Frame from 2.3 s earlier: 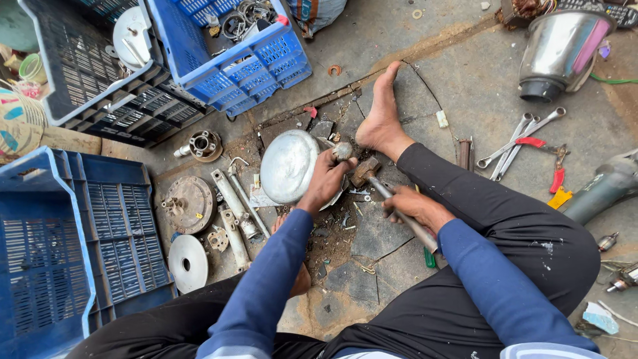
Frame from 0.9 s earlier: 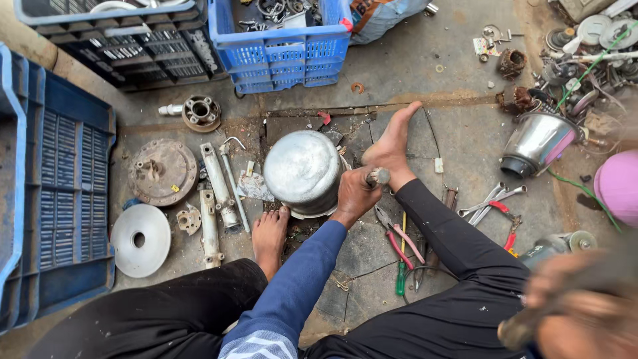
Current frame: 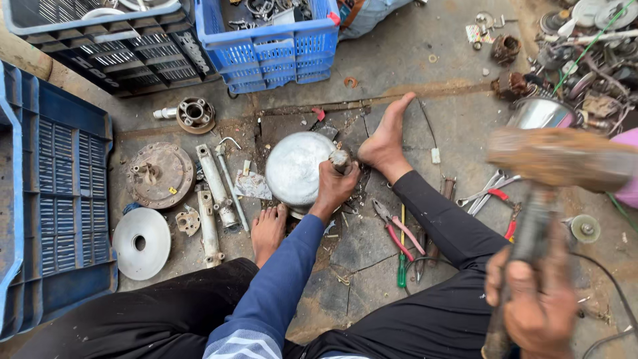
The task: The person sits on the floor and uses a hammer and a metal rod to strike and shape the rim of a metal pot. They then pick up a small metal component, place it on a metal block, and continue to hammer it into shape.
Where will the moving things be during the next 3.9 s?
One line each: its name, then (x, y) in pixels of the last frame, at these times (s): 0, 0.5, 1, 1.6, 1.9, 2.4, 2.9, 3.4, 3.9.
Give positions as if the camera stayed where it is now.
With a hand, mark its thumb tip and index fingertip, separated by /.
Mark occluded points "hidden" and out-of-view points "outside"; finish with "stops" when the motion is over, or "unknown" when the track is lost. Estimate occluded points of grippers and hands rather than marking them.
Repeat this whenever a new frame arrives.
rusty hammer with metal handle: (538, 214) (452, 245) (443, 249) (374, 257) (344, 243) (336, 253) (352, 260) (406, 237) (386, 222)
steel chisel rod: (340, 163) (339, 165) (323, 164) (323, 159) (316, 156) (317, 158) (330, 164) (343, 170) (342, 183)
left hand: (354, 164)/(345, 175) (354, 167)/(347, 177) (342, 166)/(333, 179) (346, 160)/(335, 173) (341, 155)/(332, 168) (340, 161)/(330, 172) (351, 163)/(345, 170) (359, 170)/(352, 178) (359, 181)/(362, 178)
right hand: (518, 263)/(554, 212) (453, 290)/(466, 249) (443, 289)/(453, 252) (367, 264)/(374, 235) (339, 256)/(347, 226) (332, 266)/(338, 237) (346, 270)/(354, 246) (399, 268)/(415, 229) (389, 251)/(399, 206)

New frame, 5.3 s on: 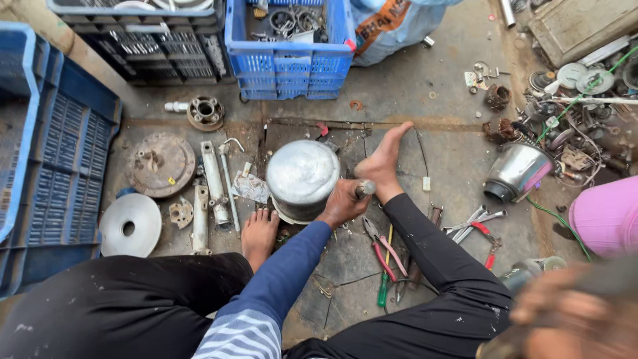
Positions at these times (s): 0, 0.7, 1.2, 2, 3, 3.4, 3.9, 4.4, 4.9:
aluminium pot: (303, 179) (303, 179) (303, 179) (303, 179) (318, 182) (311, 175) (311, 180) (308, 182) (303, 184)
rusty hammer with metal handle: (583, 299) (479, 241) (554, 269) (423, 240) (372, 250) stops
steel chisel rod: (361, 189) (360, 190) (362, 192) (365, 175) (295, 179) (270, 160) (289, 173) (292, 161) (288, 171)
left hand: (370, 194)/(367, 194) (374, 197)/(367, 196) (374, 194)/(368, 196) (376, 186)/(371, 184) (330, 204)/(355, 177) (306, 201)/(338, 162) (338, 202)/(347, 162) (334, 196)/(338, 161) (335, 201)/(333, 166)
right hand: (453, 287)/(462, 231) (456, 278)/(467, 247) (534, 297)/(510, 243) (416, 255)/(411, 267) (369, 261)/(378, 241) stops

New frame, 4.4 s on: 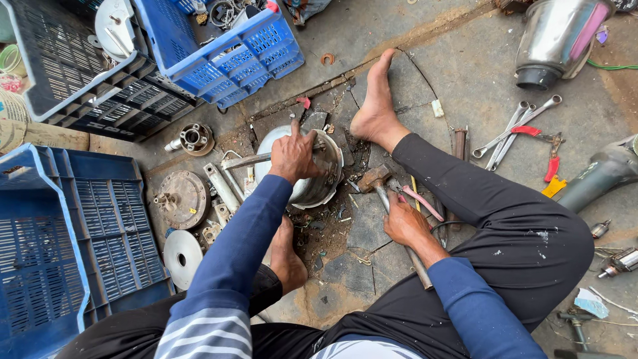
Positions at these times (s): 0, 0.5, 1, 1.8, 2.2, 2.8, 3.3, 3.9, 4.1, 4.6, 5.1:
rusty hammer with metal handle: (388, 206) (386, 206) (385, 201) (381, 206) (379, 205) (382, 207) (383, 213) (401, 196) (367, 193) (538, 188) (481, 248)
steel chisel rod: (265, 158) (268, 168) (276, 163) (276, 163) (284, 162) (323, 142) (327, 146) (336, 156) (333, 156) (343, 160) (345, 161)
left hand: (322, 173)/(312, 136) (327, 176)/(312, 143) (333, 141)/(315, 121) (318, 159)/(323, 146) (336, 152)/(329, 139) (352, 134)/(333, 153) (351, 134)/(345, 151) (354, 148)/(346, 153) (353, 156)/(349, 148) (355, 155)/(349, 155) (353, 158)/(351, 157)
right hand: (387, 216)/(392, 192) (390, 220)/(395, 195) (386, 217)/(394, 192) (379, 217)/(385, 194) (379, 218)/(384, 195) (380, 219)/(385, 194) (378, 222)/(384, 203) (387, 218)/(398, 192) (361, 213)/(371, 192) (393, 191)/(397, 187) (418, 247)/(409, 217)

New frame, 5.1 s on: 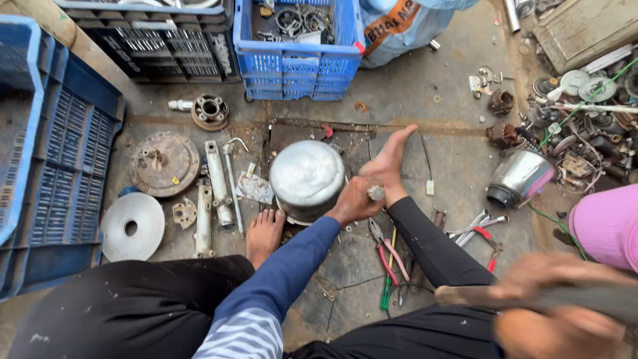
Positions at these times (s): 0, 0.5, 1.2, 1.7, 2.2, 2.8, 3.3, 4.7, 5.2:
aluminium pot: (308, 179) (308, 179) (329, 184) (334, 176) (329, 182) (318, 178) (322, 180) (314, 171) (314, 171)
rusty hammer with metal handle: (568, 299) (439, 244) (405, 259) (402, 259) (399, 261) (395, 263) (394, 264) (396, 275) (398, 271)
steel chisel rod: (373, 194) (373, 191) (305, 191) (292, 173) (304, 156) (297, 152) (303, 171) (381, 152) (358, 166)
left hand: (382, 195)/(380, 194) (385, 196)/(379, 196) (341, 201)/(361, 187) (331, 200)/(361, 164) (328, 208)/(354, 168) (324, 198)/(348, 169) (338, 191)/(350, 163) (390, 159)/(374, 152) (379, 159)/(367, 175)
right hand: (504, 286)/(498, 261) (442, 256)/(424, 263) (399, 256)/(393, 258) (396, 256)/(392, 268) (392, 258)/(392, 275) (389, 262)/(392, 279) (386, 262)/(391, 278) (389, 272)/(390, 285) (392, 271)/(390, 279)

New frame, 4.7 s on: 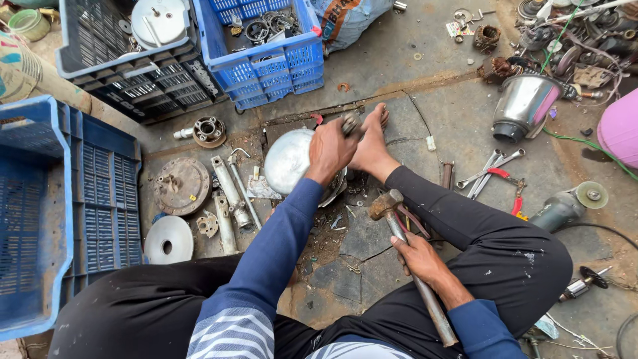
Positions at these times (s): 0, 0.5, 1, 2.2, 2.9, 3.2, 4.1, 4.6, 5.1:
rusty hammer with metal handle: (401, 239) (401, 239) (404, 233) (394, 181) (386, 233) (387, 235) (373, 195) (384, 203) (388, 199)
steel chisel rod: (348, 127) (334, 143) (337, 145) (341, 151) (360, 255) (360, 252) (382, 238) stops
left hand: (359, 130)/(345, 129) (349, 134)/(344, 152) (356, 139)/(348, 155) (368, 151)/(364, 150) (356, 222)/(349, 224) (355, 224)/(342, 226) unknown
right hand: (392, 238)/(398, 251) (395, 236)/(398, 246) (398, 232)/(403, 246) (394, 198)/(403, 189) (374, 233)/(381, 240) (374, 229)/(382, 234) (378, 207)/(387, 210) (392, 207)/(400, 207) (392, 197)/(401, 198)

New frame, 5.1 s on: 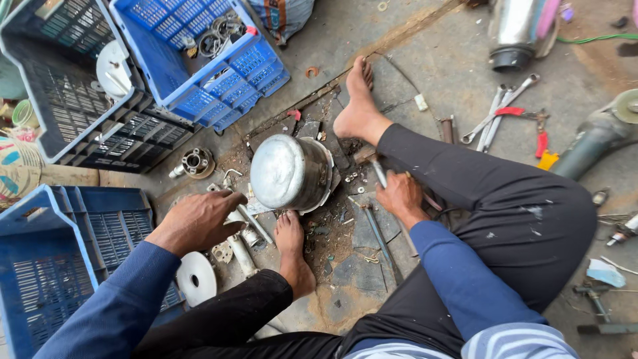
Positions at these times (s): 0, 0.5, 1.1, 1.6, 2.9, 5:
aluminium pot: (290, 174) (290, 174) (273, 174) (222, 164) (273, 130) (251, 118)
dark metal component with flat bar: (602, 313) (602, 313) hidden hidden hidden (576, 315)
left hand: (243, 226)/(239, 199) (254, 224)/(252, 204) (239, 227)/(232, 212) (182, 187)/(152, 164) (194, 206)/(157, 134) (253, 185)/(247, 170)
right hand: (379, 184)/(390, 181) (348, 196)/(350, 186) (289, 183)/(286, 172) (238, 227)/(215, 211) (342, 170)/(363, 115) (569, 290)/(570, 290)

